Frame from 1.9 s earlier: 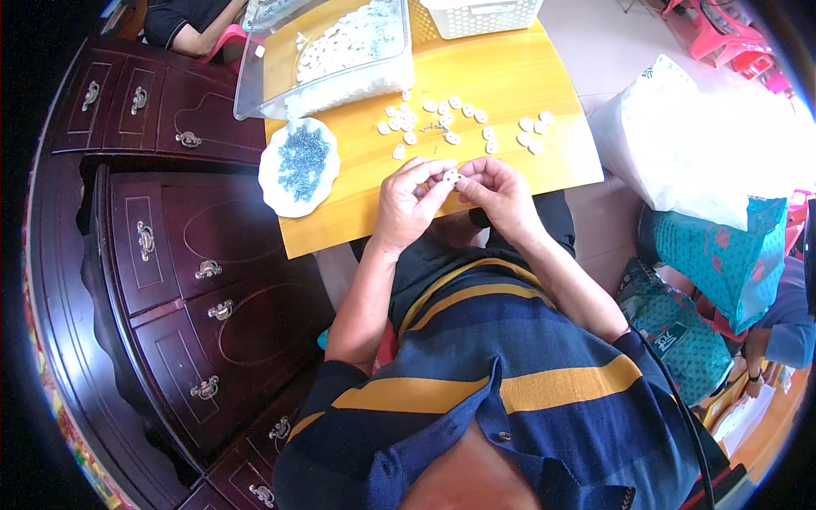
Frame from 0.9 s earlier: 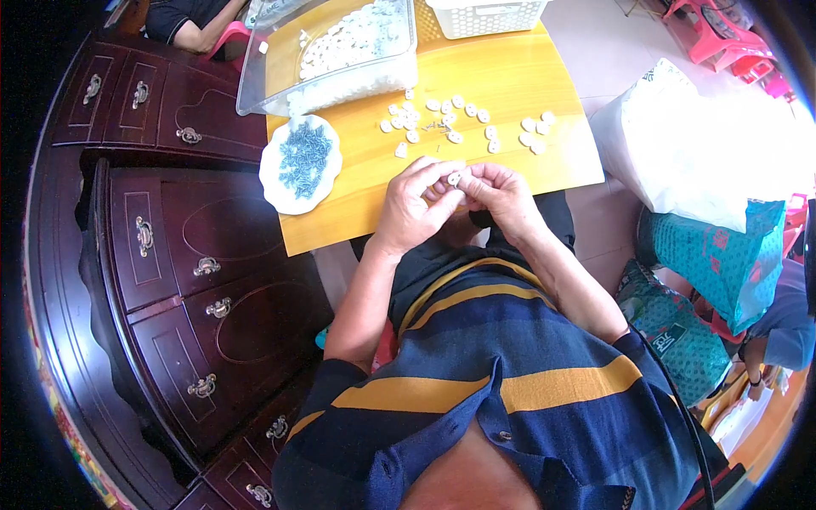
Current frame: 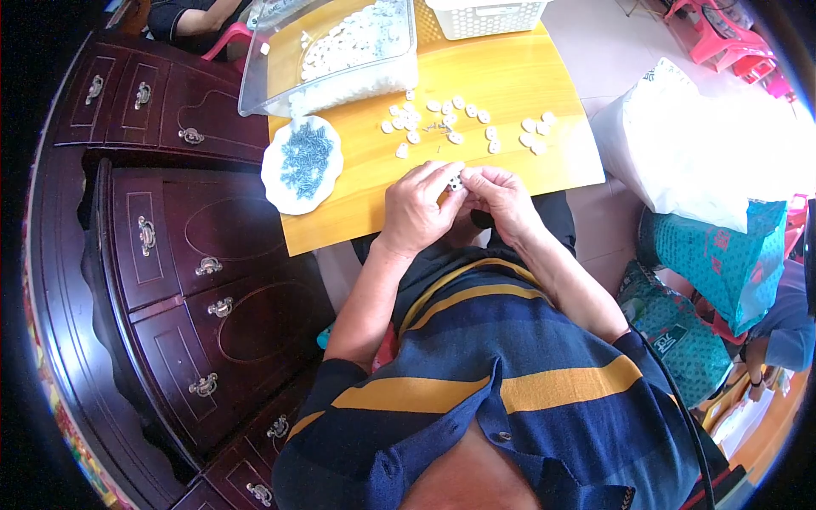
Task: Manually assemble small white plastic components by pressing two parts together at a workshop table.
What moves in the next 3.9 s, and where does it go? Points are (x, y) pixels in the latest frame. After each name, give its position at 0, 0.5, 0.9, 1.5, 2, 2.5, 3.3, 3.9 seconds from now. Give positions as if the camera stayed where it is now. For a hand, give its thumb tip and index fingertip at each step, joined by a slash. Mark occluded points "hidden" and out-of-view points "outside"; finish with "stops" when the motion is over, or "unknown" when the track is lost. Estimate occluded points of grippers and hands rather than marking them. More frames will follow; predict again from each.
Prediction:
white plastic assembly: (454, 184) (458, 182) (475, 180) (556, 224) hidden hidden hidden hidden
left hand: (459, 187)/(458, 166) (462, 184)/(461, 166) (477, 181)/(476, 166) (550, 171)/(547, 125) (565, 191)/(565, 154) (566, 249)/(581, 229) (458, 206)/(461, 191) (428, 127)/(418, 100)
right hand: (466, 173)/(456, 180) (467, 173)/(457, 178) (482, 173)/(475, 178) (565, 216)/(559, 216) (561, 189)/(541, 183) (564, 210)/(553, 210) outside (539, 105)/(525, 98)

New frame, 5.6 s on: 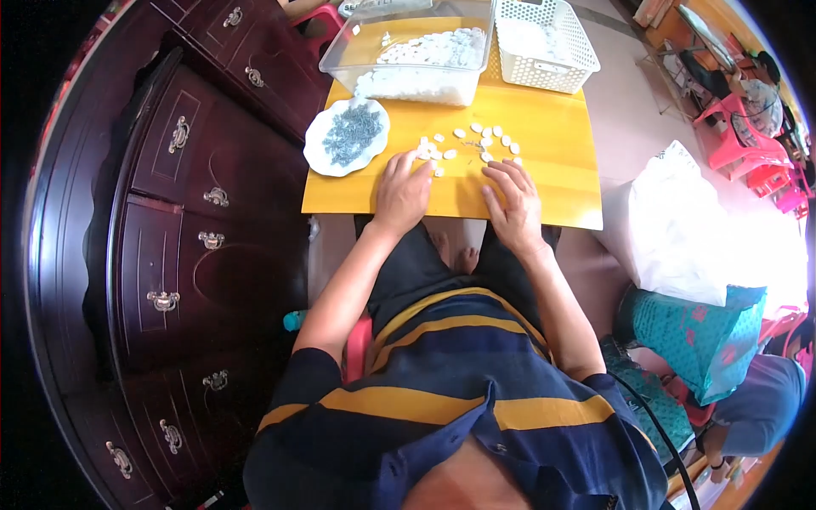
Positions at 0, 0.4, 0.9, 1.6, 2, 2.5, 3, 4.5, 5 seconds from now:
small white plastic base: hidden hidden hidden (478, 216) (495, 214) (505, 217) (506, 214) (502, 218) (509, 212)
left hand: (426, 182)/(432, 163) (432, 185)/(437, 165) (456, 221)/(453, 196) (474, 215)/(469, 222) (459, 170)/(456, 166) (467, 165)/(462, 165) (484, 208)/(486, 204) (498, 211)/(506, 199) (502, 208)/(508, 190)
right hand: (485, 187)/(485, 169) (484, 197)/(482, 187) (482, 209)/(479, 203) (481, 222)/(484, 215) (496, 215)/(499, 219) (507, 217)/(508, 220) (508, 219)/(505, 213) (499, 222)/(497, 218) (510, 214)/(507, 210)

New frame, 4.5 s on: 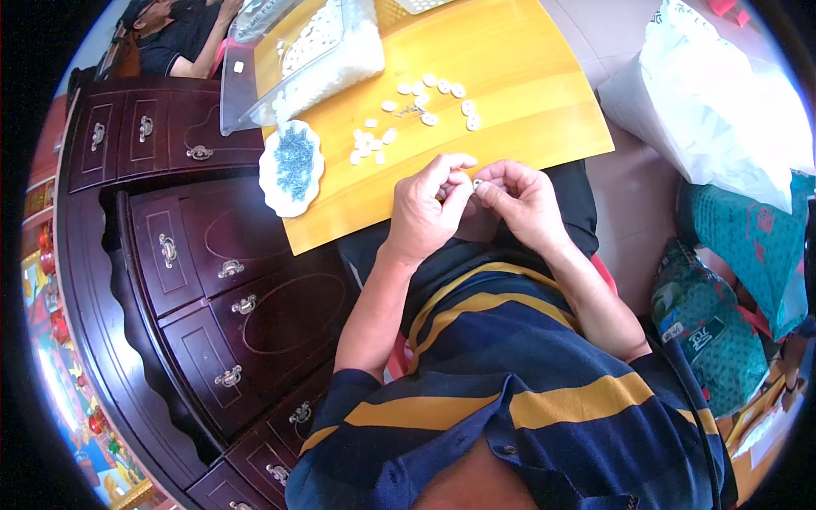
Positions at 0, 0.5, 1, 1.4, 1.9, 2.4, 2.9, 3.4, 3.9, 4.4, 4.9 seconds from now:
small white plastic base: (477, 185) (481, 175) (481, 177) (505, 151) (507, 150) (511, 148) (510, 149) (500, 156) stops
oval white plastic cover: (473, 124) (473, 124) (473, 124) (473, 124) (479, 115) (475, 115) (458, 144) (479, 155) stops
left hand: (466, 181)/(468, 164) (469, 176)/(466, 151) (472, 175)/(473, 179) (465, 140)/(459, 132) (468, 122)/(463, 119) (479, 118)/(478, 107) (464, 146)/(463, 136) (472, 158)/(474, 151) (479, 158)/(478, 144) (477, 159)/(476, 139) (477, 157)/(477, 146)
right hand: (479, 188)/(476, 183) (484, 176)/(480, 171) (485, 178)/(481, 172) (510, 152)/(506, 145) (516, 149)/(511, 143) (519, 148)/(514, 142) (516, 148)/(514, 142) (505, 160)/(502, 152) (499, 163)/(499, 155) stops

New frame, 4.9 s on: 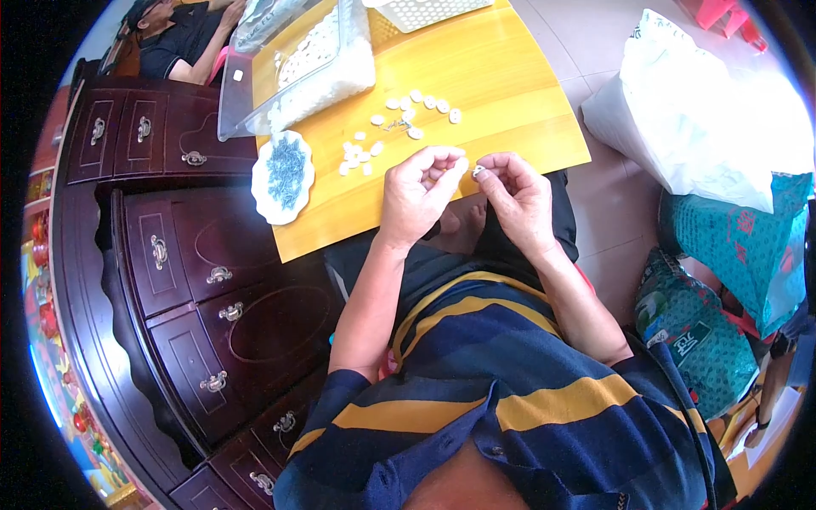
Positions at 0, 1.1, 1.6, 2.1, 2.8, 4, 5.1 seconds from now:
small white plastic base: (478, 171) (474, 177) (472, 177) (479, 176) hidden (499, 144) (499, 144)
oval white plastic cover: (460, 162) (473, 177) (472, 177) (479, 176) hidden (499, 144) (499, 144)
left hand: (460, 169)/(460, 159) (475, 185)/(481, 152) (477, 183)/(478, 161) (481, 179)/(482, 161) (482, 180)/(483, 167) (436, 201)/(420, 180) (392, 167)/(379, 146)
right hand: (480, 175)/(480, 168) (483, 170)/(474, 171) (485, 170)/(478, 175) (490, 171)/(483, 173) (494, 172)/(489, 175) (478, 190)/(478, 184) (477, 183)/(471, 180)

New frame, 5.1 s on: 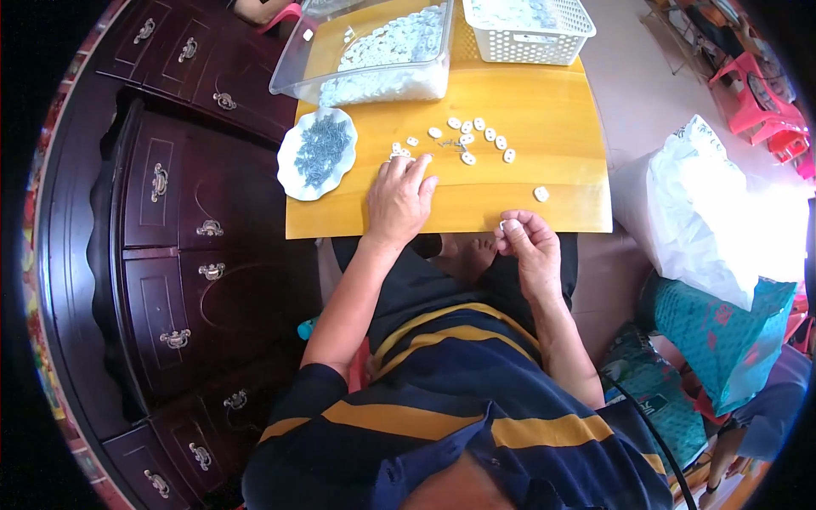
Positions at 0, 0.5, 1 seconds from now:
left hand: (433, 180)/(428, 156) (435, 179)/(429, 152) (458, 218)/(452, 190)

